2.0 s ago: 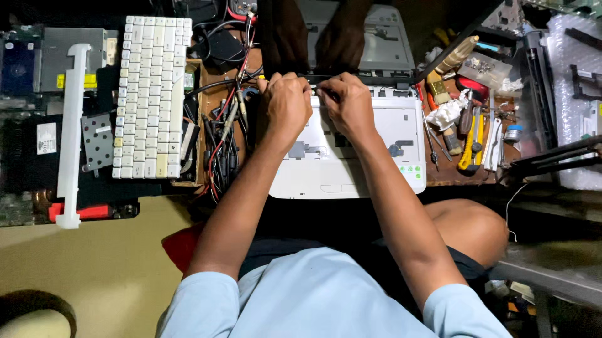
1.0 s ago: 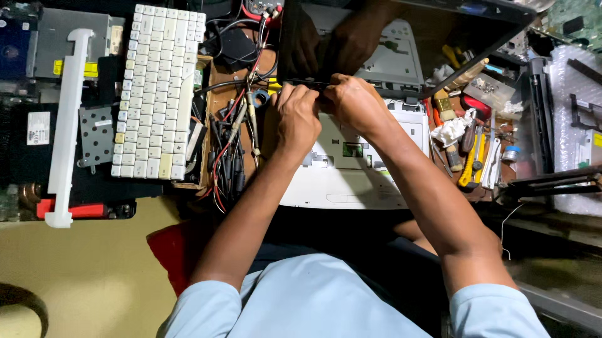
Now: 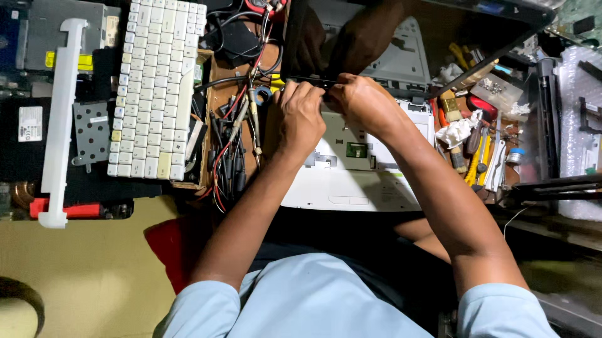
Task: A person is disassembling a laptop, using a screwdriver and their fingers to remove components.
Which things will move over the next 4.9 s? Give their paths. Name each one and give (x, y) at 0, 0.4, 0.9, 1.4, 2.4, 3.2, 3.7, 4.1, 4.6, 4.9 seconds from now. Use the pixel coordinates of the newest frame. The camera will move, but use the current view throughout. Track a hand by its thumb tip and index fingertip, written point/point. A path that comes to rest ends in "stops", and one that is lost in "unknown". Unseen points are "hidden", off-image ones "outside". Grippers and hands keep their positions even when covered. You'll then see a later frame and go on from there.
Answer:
left hand: (316, 101)/(324, 95) (313, 106)/(322, 95) (322, 101)/(325, 97) (324, 103)/(326, 101) (321, 109)/(320, 104) (317, 106)/(320, 100) (321, 103)/(323, 99) (322, 102)/(326, 100) (304, 92)/(314, 95) (317, 90)/(321, 99)
right hand: (331, 104)/(338, 100) (328, 102)/(336, 102) (347, 104)/(344, 102) (336, 103)/(339, 99) (335, 94)/(339, 102) (340, 94)/(341, 102) (353, 104)/(346, 102) (365, 136)/(370, 124) (371, 136)/(371, 128) (368, 137)/(371, 129)

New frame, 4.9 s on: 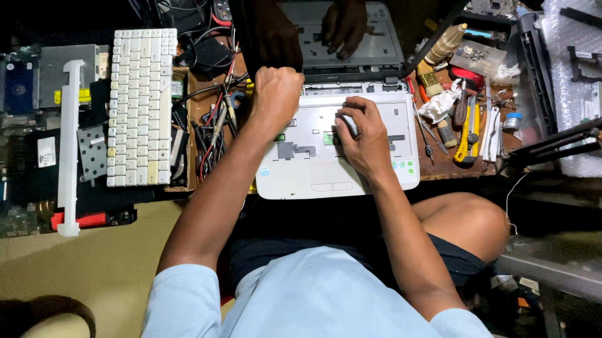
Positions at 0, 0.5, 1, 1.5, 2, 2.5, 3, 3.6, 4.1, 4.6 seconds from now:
left hand: (290, 86)/(296, 93) (296, 89)/(297, 90) (254, 63)/(254, 80) (256, 62)/(254, 78) (262, 96)/(265, 88) (266, 103)/(275, 91) (274, 110)/(279, 100) (279, 113)/(277, 92) (272, 99)/(274, 90) (264, 99)/(269, 92)
right hand: (336, 120)/(338, 112) (337, 122)/(338, 115) (343, 117)/(342, 112) (341, 117)/(339, 115) (335, 117)/(335, 109) (293, 97)/(286, 89) (291, 95)/(288, 91) (290, 96)/(286, 91) (283, 92)/(287, 93) (285, 90)/(294, 90)

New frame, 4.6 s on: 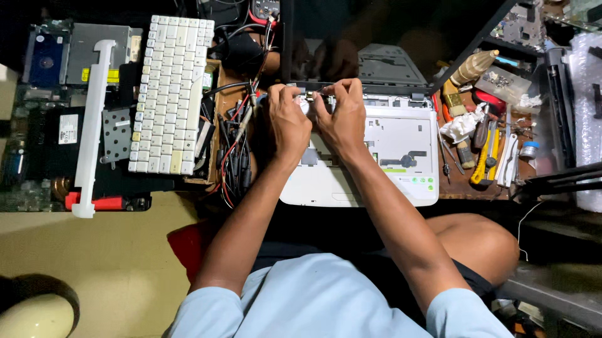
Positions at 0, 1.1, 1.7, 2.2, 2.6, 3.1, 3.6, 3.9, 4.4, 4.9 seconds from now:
left hand: (294, 100)/(300, 94) (302, 112)/(310, 101) (302, 113)/(309, 102) (301, 97)/(305, 92) (309, 94)/(307, 96) (306, 94)/(305, 96) (299, 95)/(302, 95) (301, 96)/(304, 97) (305, 100)/(309, 101) (302, 110)/(307, 103)

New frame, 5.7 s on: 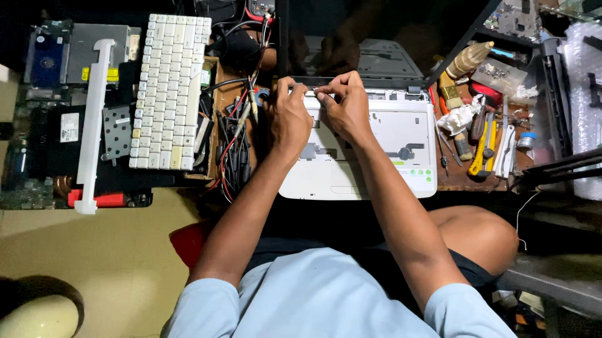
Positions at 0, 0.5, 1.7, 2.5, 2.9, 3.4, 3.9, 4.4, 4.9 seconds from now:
left hand: (300, 102)/(306, 95) (302, 99)/(305, 95) (303, 104)/(309, 90) (316, 92)/(318, 92) (318, 92)/(315, 95) (315, 94)/(313, 96) (314, 95)/(313, 99) stops
right hand: (320, 95)/(316, 91) (319, 91)/(317, 90) (338, 90)/(331, 86) (329, 92)/(330, 94) stops

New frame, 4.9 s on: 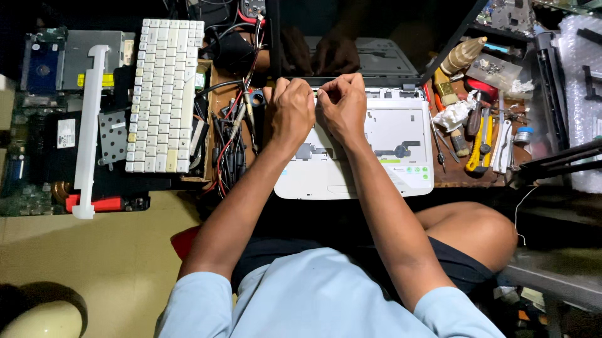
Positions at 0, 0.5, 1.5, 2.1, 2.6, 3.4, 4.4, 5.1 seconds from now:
left hand: (309, 97)/(310, 101) (311, 96)/(311, 99) (303, 97)/(308, 95) (307, 91)/(309, 94) (309, 94)/(310, 98) (311, 101)/(315, 98) (304, 112)/(314, 95) (297, 114)/(306, 96)
right hand: (320, 93)/(322, 91) (321, 93)/(322, 92) (321, 93)/(323, 92) (322, 92)/(323, 93) (322, 93)/(324, 93) (322, 92)/(324, 92) (339, 80)/(326, 86) (329, 82)/(315, 95)

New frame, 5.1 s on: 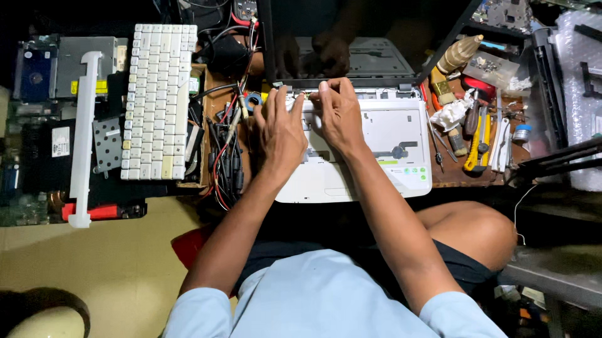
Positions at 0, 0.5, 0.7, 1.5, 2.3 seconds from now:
left hand: (293, 118)/(301, 99) (293, 109)/(298, 98) (293, 106)/(297, 100) (299, 108)/(300, 94) (381, 111)/(384, 101)
right hand: (324, 86)/(310, 99) (321, 87)/(306, 95) (316, 86)/(306, 94) (326, 85)/(307, 85) (414, 88)/(407, 82)

